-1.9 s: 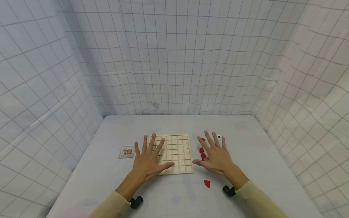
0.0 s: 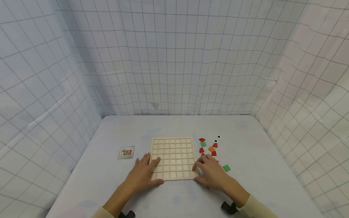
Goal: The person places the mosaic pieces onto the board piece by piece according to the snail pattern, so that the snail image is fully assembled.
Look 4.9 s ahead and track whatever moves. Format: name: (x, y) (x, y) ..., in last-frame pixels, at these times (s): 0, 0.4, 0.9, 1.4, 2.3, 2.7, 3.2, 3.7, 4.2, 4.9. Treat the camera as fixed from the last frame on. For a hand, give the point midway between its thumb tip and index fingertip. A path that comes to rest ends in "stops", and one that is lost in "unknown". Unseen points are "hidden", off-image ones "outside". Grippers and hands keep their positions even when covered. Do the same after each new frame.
black and white eye tile: (215, 141) (215, 141) (215, 141) (215, 141) (214, 138) (198, 139) (179, 146) (171, 149) stops
right hand: (188, 175) (192, 179) (203, 152) (210, 141) (207, 139) (192, 140) (172, 147) (165, 151) (164, 149) (166, 148)

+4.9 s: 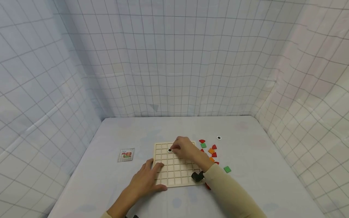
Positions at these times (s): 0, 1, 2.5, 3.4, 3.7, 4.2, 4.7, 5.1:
black and white eye tile: (219, 138) (219, 138) (212, 138) (187, 145) (178, 149) stops
right hand: (166, 149) (207, 135) (206, 139) (181, 146) (172, 150) stops

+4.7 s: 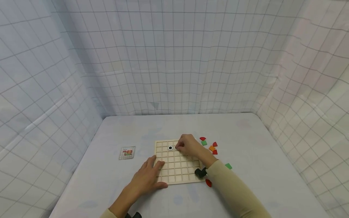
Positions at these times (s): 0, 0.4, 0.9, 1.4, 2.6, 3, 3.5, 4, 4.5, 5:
red quarter-circle tile: (203, 139) (203, 139) (203, 139) (203, 139) (202, 139) (201, 139) (199, 139) (187, 144) (174, 151) (171, 153)
right hand: (171, 149) (171, 149) (175, 144) (192, 138) (196, 139) (195, 139) (193, 138) (182, 142) (168, 149) (166, 151)

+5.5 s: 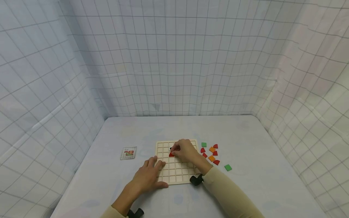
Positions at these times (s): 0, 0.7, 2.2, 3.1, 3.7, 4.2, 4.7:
red quarter-circle tile: (203, 150) (203, 150) (202, 150) (204, 148) (205, 148) (200, 145) (187, 149)
right hand: (166, 152) (166, 155) (194, 149) (195, 150) (197, 150) (192, 146) (180, 149)

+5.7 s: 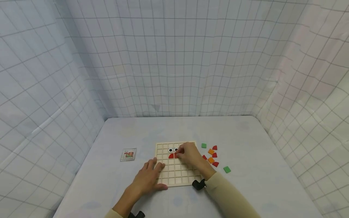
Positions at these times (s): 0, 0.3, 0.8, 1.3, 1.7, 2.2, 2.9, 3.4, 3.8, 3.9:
green square tile: (204, 146) (204, 146) (204, 146) (204, 146) (204, 146) (203, 146) (204, 145) (197, 150) (188, 156) (186, 157)
right hand: (171, 154) (172, 156) (173, 157) (186, 155) (198, 147) (198, 147) (199, 146) (192, 150) (183, 156) (181, 158)

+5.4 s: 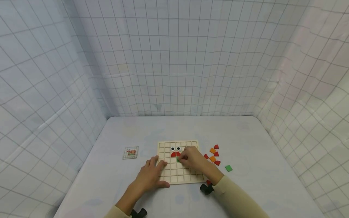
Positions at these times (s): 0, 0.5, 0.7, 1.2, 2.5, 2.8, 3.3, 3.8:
right hand: (173, 161) (176, 160) (180, 159) (195, 156) (199, 156) (198, 156) (197, 155) (195, 156)

